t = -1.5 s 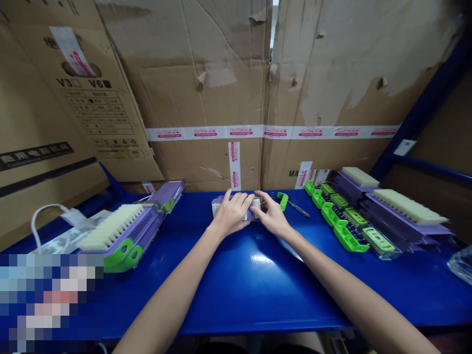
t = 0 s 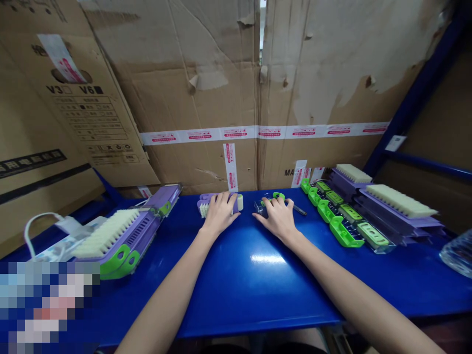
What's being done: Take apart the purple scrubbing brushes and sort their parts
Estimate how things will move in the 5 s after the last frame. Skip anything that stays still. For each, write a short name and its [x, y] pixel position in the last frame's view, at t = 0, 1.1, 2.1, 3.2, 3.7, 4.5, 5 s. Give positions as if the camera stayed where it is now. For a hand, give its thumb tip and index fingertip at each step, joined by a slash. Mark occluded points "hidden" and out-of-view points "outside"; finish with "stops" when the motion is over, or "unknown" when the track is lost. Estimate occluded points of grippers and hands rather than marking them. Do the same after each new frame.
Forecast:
dark-handled screwdriver: [298, 208] [282, 196] [259, 206] [255, 213] [257, 215] [293, 203] [292, 204]
small green brush insert with white bristles: [240, 203] [241, 203] [243, 203] [243, 202] [242, 202] [243, 197] [241, 188]
left hand: [238, 212]/[237, 194] [241, 200]/[242, 194] [243, 200]/[244, 195] [243, 200]/[244, 195] [242, 200]/[241, 194] [245, 193]/[241, 193] [242, 186]/[239, 185]
right hand: [254, 212]/[263, 199] [282, 196]/[277, 193] [262, 209]/[254, 208] [257, 217]/[256, 218] [259, 215]/[258, 216] [297, 207]/[295, 207] [294, 205]/[295, 203]

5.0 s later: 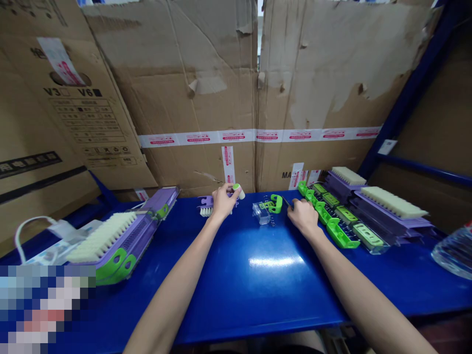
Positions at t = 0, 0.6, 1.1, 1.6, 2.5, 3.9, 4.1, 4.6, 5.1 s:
purple brush body with white bristles: [218, 206] [218, 206] [221, 204] [223, 204] [223, 199] [233, 195] stops
clear plastic cap: [261, 212] [261, 212] [261, 212] [257, 210] [258, 210] [244, 218] [210, 210] [194, 202] [183, 195]
small green brush insert with white bristles: [239, 191] [258, 198] [260, 206] [259, 209] [259, 209] [243, 216] [209, 208] [194, 200] [184, 193]
left hand: [240, 188]/[237, 187] [256, 190]/[254, 191] [231, 211]/[227, 195] [231, 213]/[225, 195] [233, 198]/[229, 189] [241, 221]/[244, 218] [207, 216]/[207, 215] [191, 208]/[194, 205] [193, 202]/[188, 198]
right hand: [292, 207]/[292, 205] [259, 204]/[260, 191] [260, 211]/[261, 206] [258, 212]/[260, 214] [259, 217]/[260, 214] [268, 206]/[267, 204] [268, 206]/[265, 204] [266, 208]/[263, 206] [264, 209]/[261, 207]

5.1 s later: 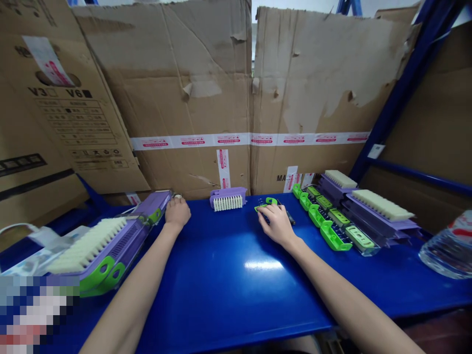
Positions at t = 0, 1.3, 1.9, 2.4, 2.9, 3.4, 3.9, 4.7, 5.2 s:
flat green slotted plate: [260, 207] [260, 207] [259, 210] [260, 209] [250, 213] [234, 217] [204, 206] [186, 201] [175, 198]
bunch of small screws: hidden [267, 221] hidden hidden hidden [250, 208] [250, 210] [247, 213] [241, 224]
left hand: [187, 206]/[182, 201] [209, 209]/[211, 203] [209, 209]/[211, 202] [209, 208]/[211, 201] [230, 219]/[231, 215] [236, 225]/[235, 224] [202, 212]/[204, 208] [179, 201]/[179, 201] [206, 193]/[200, 194]
right hand: [259, 213]/[256, 211] [272, 209]/[271, 205] [262, 213]/[261, 207] [263, 216]/[264, 218] [259, 220]/[254, 219] [262, 215]/[256, 213] [261, 217]/[255, 215] [256, 222]/[250, 219] [247, 227]/[242, 212]

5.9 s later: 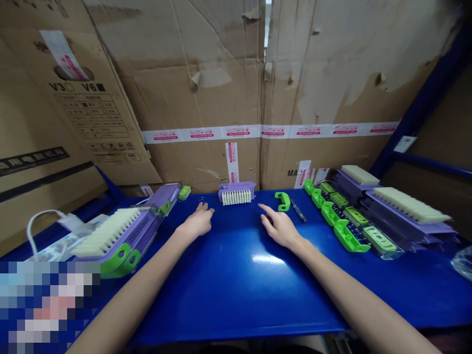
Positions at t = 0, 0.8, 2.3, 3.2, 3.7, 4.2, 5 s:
green U-shaped end cap: [283, 201] [282, 197] [213, 214] [199, 192] stops
bunch of small screws: [201, 202] [196, 192] [194, 204] stops
left hand: [205, 221]/[211, 211] [194, 205]/[201, 197] [208, 219]/[206, 225] [193, 195]/[192, 196] [194, 192]/[194, 191] [200, 191]/[198, 188] [234, 200]/[228, 187]
right hand: [262, 216]/[257, 205] [278, 210]/[271, 199] [260, 222]/[250, 212] stops

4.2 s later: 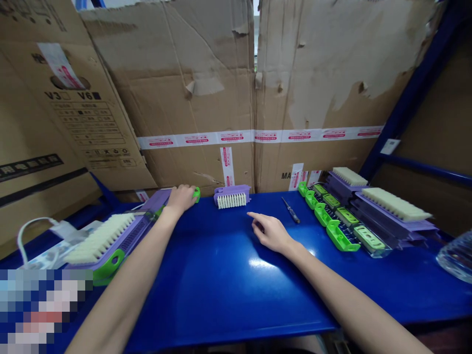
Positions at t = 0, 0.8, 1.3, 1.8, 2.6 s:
left hand: [196, 196]/[194, 192] [229, 203]/[223, 190] [229, 204]/[223, 189] stops

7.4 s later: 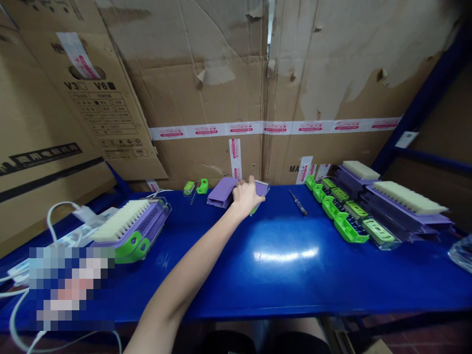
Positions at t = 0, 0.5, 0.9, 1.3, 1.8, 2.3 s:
left hand: [263, 197]/[251, 182] [255, 196]/[243, 182] [254, 196]/[242, 182] [253, 197]/[242, 182] [253, 189]/[242, 181] [233, 192]/[222, 184]

